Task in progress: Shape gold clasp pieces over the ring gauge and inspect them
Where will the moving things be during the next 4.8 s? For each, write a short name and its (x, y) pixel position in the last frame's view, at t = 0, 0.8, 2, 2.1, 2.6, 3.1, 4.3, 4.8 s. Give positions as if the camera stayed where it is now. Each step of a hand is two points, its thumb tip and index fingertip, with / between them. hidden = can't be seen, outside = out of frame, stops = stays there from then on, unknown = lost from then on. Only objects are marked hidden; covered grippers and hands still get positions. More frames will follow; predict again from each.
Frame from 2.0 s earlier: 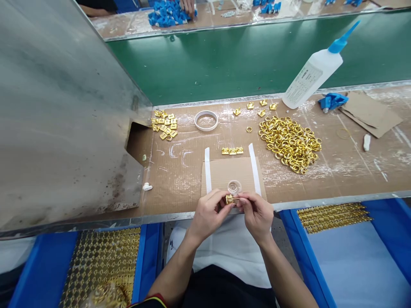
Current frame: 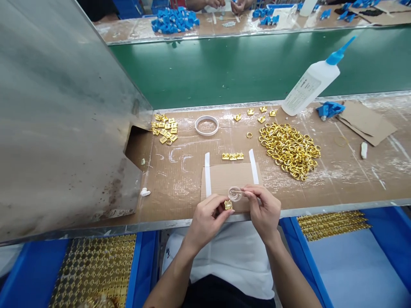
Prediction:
thin applicator stick: (240, 192) (239, 206) (237, 207) (237, 207) (237, 206) (237, 207) (238, 208) (236, 193)
right hand: (248, 191)/(243, 194) (246, 205)/(241, 207) (243, 209)/(237, 209) (243, 209)/(237, 209) (244, 209)/(237, 209) (244, 209)/(237, 210) (244, 207)/(238, 208) (239, 192)/(236, 195)

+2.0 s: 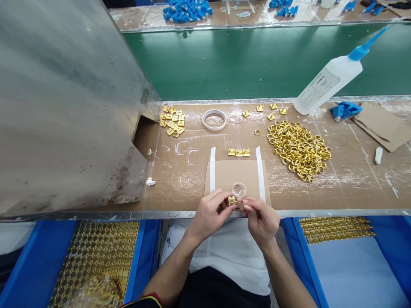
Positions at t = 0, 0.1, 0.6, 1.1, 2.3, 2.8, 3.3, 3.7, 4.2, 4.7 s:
thin applicator stick: (241, 203) (241, 203) (241, 202) (241, 202) (241, 204) (241, 188) (244, 189) (246, 200) (242, 203) (242, 203)
right hand: (247, 205)/(240, 205) (247, 205)/(241, 205) (248, 205)/(241, 205) (248, 204)/(241, 205) (248, 203)/(241, 203) (244, 188)/(240, 191) (252, 188)/(247, 192) (257, 199)/(252, 201) (249, 202)/(244, 204) (248, 202)/(241, 204)

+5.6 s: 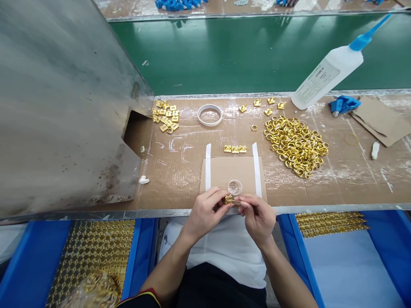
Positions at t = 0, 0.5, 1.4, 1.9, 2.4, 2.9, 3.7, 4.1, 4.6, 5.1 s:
thin applicator stick: (237, 201) (237, 201) (236, 200) (236, 201) (239, 187) (237, 187) (238, 199) stops
right hand: (243, 200)/(237, 202) (244, 200)/(238, 202) (244, 200)/(237, 202) (243, 201)/(236, 202) (245, 187)/(239, 190) (243, 185)/(237, 188) (247, 197)/(241, 198) (242, 198)/(236, 200) stops

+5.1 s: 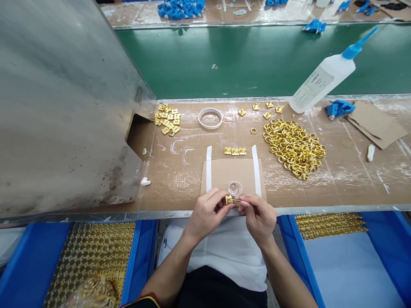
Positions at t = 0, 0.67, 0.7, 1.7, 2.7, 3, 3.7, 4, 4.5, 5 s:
square gold clasp piece: (229, 199) (229, 199) (229, 199) (229, 199) (229, 199) (229, 200) (229, 201) (227, 207) (218, 248) (202, 304)
thin applicator stick: (237, 201) (237, 201) (237, 201) (238, 201) (237, 202) (237, 201) (243, 192) (240, 187) stops
left hand: (232, 203)/(233, 198) (232, 203)/(233, 197) (232, 203)/(233, 197) (232, 202)/(233, 198) (232, 202)/(233, 199) (233, 202)/(233, 198) (232, 203)/(233, 198) (232, 214)/(231, 204) (226, 256)/(225, 249) outside/(215, 295)
right hand: (243, 200)/(237, 201) (242, 200)/(236, 200) (243, 200)/(236, 200) (245, 200)/(238, 201) (243, 201)/(236, 202) (243, 201)/(236, 202) (251, 194)/(245, 195) (248, 194)/(248, 186) (215, 249)/(224, 251) outside/(213, 307)

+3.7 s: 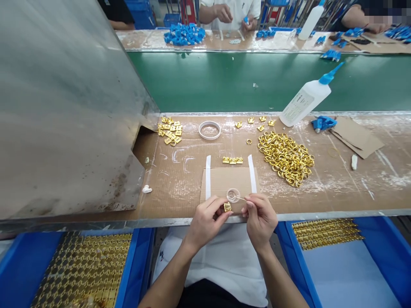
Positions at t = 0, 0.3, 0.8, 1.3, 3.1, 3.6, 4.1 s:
square gold clasp piece: (227, 207) (226, 213) (217, 253) outside outside outside outside
left hand: (231, 209)/(231, 204) (230, 220)/(230, 210) (225, 261)/(225, 255) outside/(215, 300) outside outside outside
right hand: (248, 200)/(242, 201) (245, 200)/(245, 192) (215, 252)/(223, 257) outside (28, 198)/(33, 182) unknown

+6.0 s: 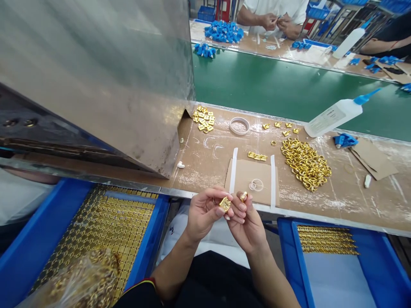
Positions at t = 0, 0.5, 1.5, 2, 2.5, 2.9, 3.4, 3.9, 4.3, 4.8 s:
square gold clasp piece: (225, 204) (221, 206) (226, 208) (222, 208) (218, 209) (215, 207) (213, 207) (210, 206) (210, 206) (207, 208)
small rounded gold piece: (243, 196) (235, 207) (231, 205) (226, 205) (222, 206) (219, 205) (218, 206) (216, 204) (215, 203) (212, 205)
left hand: (225, 210)/(226, 198) (220, 211)/(222, 200) (229, 215)/(228, 203) (223, 215)/(223, 203) (215, 207)/(219, 204) (215, 208)/(217, 205) (219, 207)/(215, 209) (217, 204)/(212, 209) (215, 202)/(214, 208) (214, 205)/(211, 209)
right hand: (249, 194)/(238, 203) (234, 208)/(234, 200) (231, 207)/(229, 208) (226, 207)/(224, 210) (224, 207)/(218, 207) (223, 208)/(216, 204) (222, 208)/(213, 206) (222, 208)/(211, 197) (222, 207)/(214, 207) (219, 208)/(212, 211)

